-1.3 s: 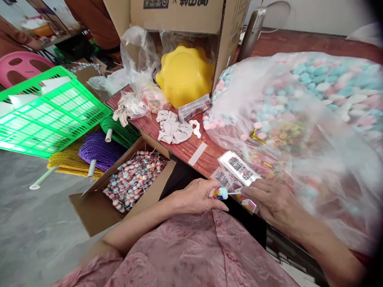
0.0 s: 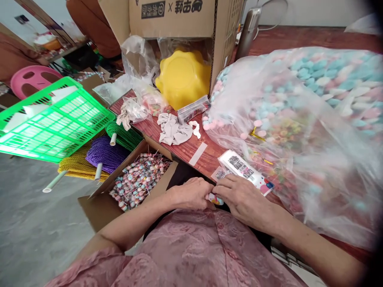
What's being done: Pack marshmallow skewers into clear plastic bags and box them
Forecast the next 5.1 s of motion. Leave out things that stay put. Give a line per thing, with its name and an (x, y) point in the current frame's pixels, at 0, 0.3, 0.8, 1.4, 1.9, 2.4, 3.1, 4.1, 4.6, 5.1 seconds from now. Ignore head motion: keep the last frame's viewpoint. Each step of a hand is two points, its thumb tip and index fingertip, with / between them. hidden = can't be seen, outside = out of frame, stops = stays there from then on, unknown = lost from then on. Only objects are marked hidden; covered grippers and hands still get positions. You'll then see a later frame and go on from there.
marshmallow skewer in printed clear bag: (215, 199) (212, 199) (214, 191) (213, 189) (214, 194) (214, 191) (214, 196) (216, 183) (216, 184) (217, 188)
left hand: (215, 207)/(212, 203) (212, 209)/(205, 205) (217, 205)/(218, 197) (218, 198)/(214, 192) (214, 196)/(207, 190) (216, 191)/(204, 189) (217, 216)/(205, 205) (212, 181)/(208, 183) (208, 183)/(208, 187) (217, 186)/(217, 189)
right hand: (223, 193)/(215, 197) (217, 196)/(214, 199) (241, 194)/(233, 199) (238, 195)/(233, 199) (241, 198)/(236, 203) (231, 192)/(235, 204) (237, 196)/(234, 205) (234, 188)/(230, 194) (235, 193)/(225, 190) (233, 195)/(226, 196)

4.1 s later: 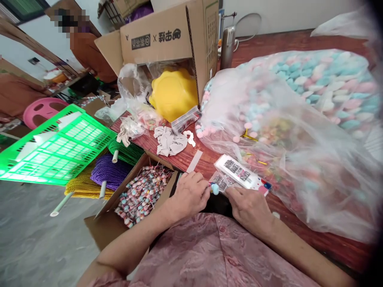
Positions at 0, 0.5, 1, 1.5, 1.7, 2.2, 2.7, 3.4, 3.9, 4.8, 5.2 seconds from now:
marshmallow skewer in printed clear bag: (214, 189) (214, 190) (215, 194) (210, 194) (209, 195) (211, 195) (213, 197) (214, 203) (214, 207) (204, 192) (206, 196)
left hand: (208, 188)/(206, 190) (206, 191)/(207, 194) (213, 193)/(214, 195) (204, 194)/(203, 195) (203, 194)/(201, 195) (205, 195)/(205, 198) (211, 197)/(209, 202) (220, 206)/(220, 202) (229, 229)/(219, 215) (221, 206)/(214, 200) (222, 212)/(216, 198)
right hand: (231, 193)/(229, 200) (233, 198)/(223, 195) (232, 200)/(225, 201) (226, 200)/(222, 204) (224, 201)/(221, 206) (222, 202)/(218, 202) (222, 200)/(220, 205) (221, 200)/(220, 205) (230, 199)/(225, 202) (220, 191)/(212, 187) (216, 197)/(212, 201)

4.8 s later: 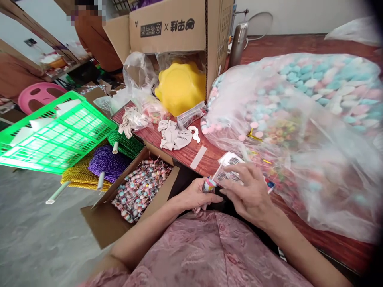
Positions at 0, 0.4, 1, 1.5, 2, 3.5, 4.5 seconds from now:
marshmallow skewer in printed clear bag: (208, 187) (211, 190) (216, 191) (218, 188) (221, 196) (228, 198) (228, 194)
left hand: (226, 201)/(218, 195) (227, 206)/(220, 193) (227, 201)/(223, 194) (226, 197)/(227, 193) (222, 196)/(225, 202) (227, 184)/(230, 191) (235, 201)/(226, 205)
right hand: (226, 185)/(218, 181) (221, 191)/(218, 195) (223, 190)/(230, 178) (243, 183)/(246, 168) (225, 185)/(217, 186) (230, 178)/(226, 181) (240, 193)/(237, 201)

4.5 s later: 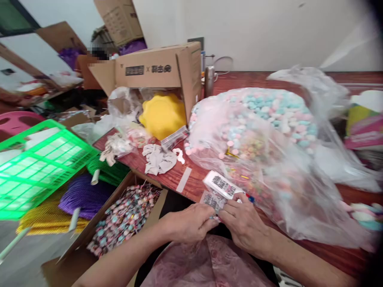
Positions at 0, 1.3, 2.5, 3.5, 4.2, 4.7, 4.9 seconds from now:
marshmallow skewer in printed clear bag: (214, 218) (198, 207) (203, 210) (215, 209) (204, 244) (207, 243) (214, 213)
gold twist tie: hidden (237, 174) (211, 192) (223, 202) (223, 244) (223, 250) (219, 240)
left hand: (221, 226)/(214, 231) (208, 191)/(210, 196) (213, 194)/(216, 198) (220, 204)/(218, 215) (221, 240)/(224, 243) (220, 251)/(215, 253) (210, 216)/(204, 209)
right hand: (225, 215)/(224, 224) (244, 175)/(243, 180) (217, 195)/(210, 192) (221, 207)/(219, 210) (238, 240)/(221, 243) (226, 243)/(227, 249) (226, 216)/(226, 222)

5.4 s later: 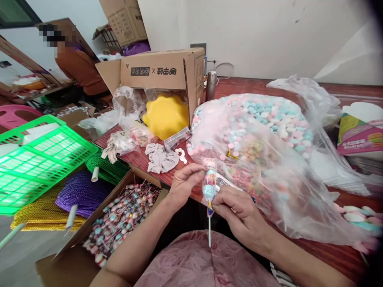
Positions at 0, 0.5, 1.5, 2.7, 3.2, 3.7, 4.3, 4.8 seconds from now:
marshmallow skewer in printed clear bag: (209, 187) (211, 187) (166, 198) hidden hidden hidden hidden hidden
left hand: (209, 176)/(210, 175) (196, 177)/(209, 196) (168, 198)/(169, 192) (239, 195)/(236, 198) (239, 196)/(236, 198) (236, 197)/(237, 198) stops
right hand: (213, 200)/(216, 212) (217, 181)/(218, 188) (199, 215)/(191, 215) outside outside outside outside outside

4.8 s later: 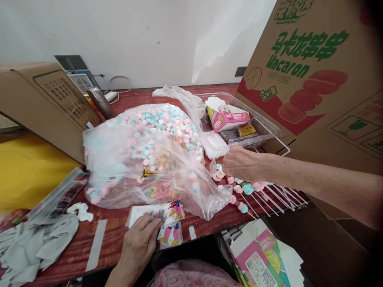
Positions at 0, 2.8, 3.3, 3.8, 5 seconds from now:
pastel marshmallow skewer: hidden (238, 220) (189, 225) (193, 224) (185, 232)
printed clear plastic bag: (158, 214) (158, 214) (158, 217) (158, 216) (159, 223)
left hand: (156, 223)/(161, 221) (153, 233)/(152, 240) (153, 235)/(152, 240) (153, 234)/(152, 241) (155, 238)/(156, 244)
right hand: (237, 164)/(239, 172) (277, 228)/(262, 224) (210, 226)/(206, 223) (216, 223)/(209, 222) (217, 224)/(204, 225)

